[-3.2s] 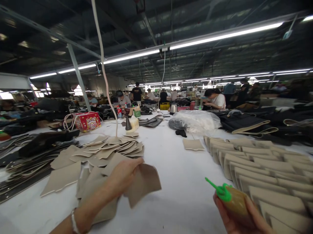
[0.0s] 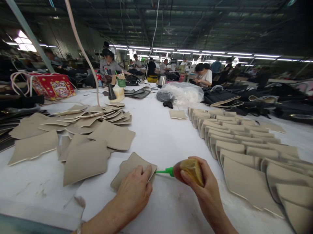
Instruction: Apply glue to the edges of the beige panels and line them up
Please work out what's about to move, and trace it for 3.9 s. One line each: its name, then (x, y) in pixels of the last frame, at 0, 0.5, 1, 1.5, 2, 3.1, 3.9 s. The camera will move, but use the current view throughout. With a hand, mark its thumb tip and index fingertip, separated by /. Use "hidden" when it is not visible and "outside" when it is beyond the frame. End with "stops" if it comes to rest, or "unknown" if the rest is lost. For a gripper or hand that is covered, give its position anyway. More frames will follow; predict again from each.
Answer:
glue bottle with green nozzle: (187, 172) (187, 175) (181, 195) (186, 189) (183, 193) (189, 173) (182, 200)
right hand: (184, 170)/(190, 161) (183, 175)/(188, 167) (180, 190)/(183, 177) (182, 192)/(187, 177) (182, 189)/(186, 173) (186, 174)/(192, 165) (181, 197)/(185, 181)

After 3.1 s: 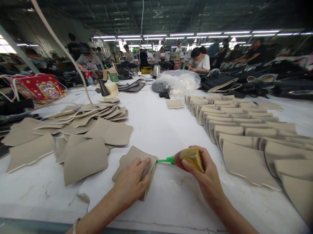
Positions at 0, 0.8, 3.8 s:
glue bottle with green nozzle: (188, 160) (183, 185) (222, 136)
beige panel: (135, 168) (135, 169) (176, 100)
left hand: (147, 172)/(151, 160) (147, 171)/(150, 160) (182, 102)/(181, 104)
right hand: (185, 161)/(191, 151) (181, 183)/(184, 168) (233, 132)/(226, 130)

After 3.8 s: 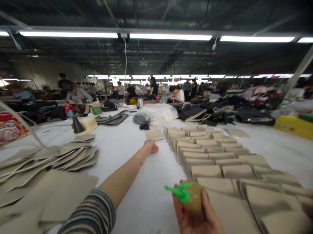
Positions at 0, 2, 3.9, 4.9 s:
glue bottle with green nozzle: (191, 197) (185, 204) outside outside
beige panel: (20, 224) outside outside outside
left hand: (157, 139)/(156, 140) outside outside outside
right hand: (200, 191)/(194, 185) (192, 200)/(188, 191) outside/(163, 226) outside/(147, 227)

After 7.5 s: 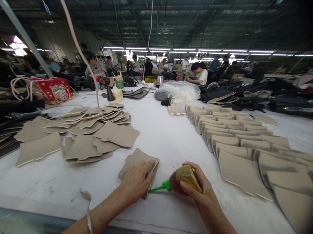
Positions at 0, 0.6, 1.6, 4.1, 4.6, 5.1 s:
glue bottle with green nozzle: (183, 180) (187, 174) (184, 179) hidden (217, 160) (213, 161)
beige panel: (139, 169) (139, 169) (139, 169) (177, 110) stops
beige panel: (118, 134) (118, 134) (118, 134) (134, 149) (148, 164) (148, 163)
left hand: (151, 172)/(155, 163) (151, 171)/(156, 163) (151, 170)/(155, 163) (143, 160)/(142, 152) (155, 178)/(152, 168) (151, 180)/(153, 173)

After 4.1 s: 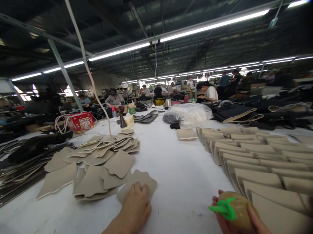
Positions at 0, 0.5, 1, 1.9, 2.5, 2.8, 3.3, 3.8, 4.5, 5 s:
glue bottle with green nozzle: hidden (244, 216) (236, 219) (200, 212) (194, 207) (196, 205) (198, 207) (196, 227) outside (201, 231)
beige panel: (138, 187) (152, 213) (153, 213) (146, 213) (141, 211) (142, 210) (142, 211) (143, 213) stops
left hand: (148, 202)/(148, 190) outside/(159, 215) outside/(160, 225) (158, 212)/(170, 209) (159, 214)/(170, 206) (159, 214)/(170, 204) (160, 212)/(170, 204) (160, 213)/(168, 200) stops

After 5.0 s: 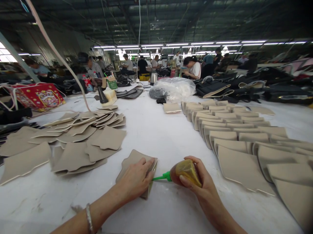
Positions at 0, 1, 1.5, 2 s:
glue bottle with green nozzle: (184, 174) (184, 177) (185, 183) (186, 155)
right hand: (182, 174)/(187, 161) (183, 175)/(187, 164) (185, 180)/(188, 169) (182, 155)/(188, 147)

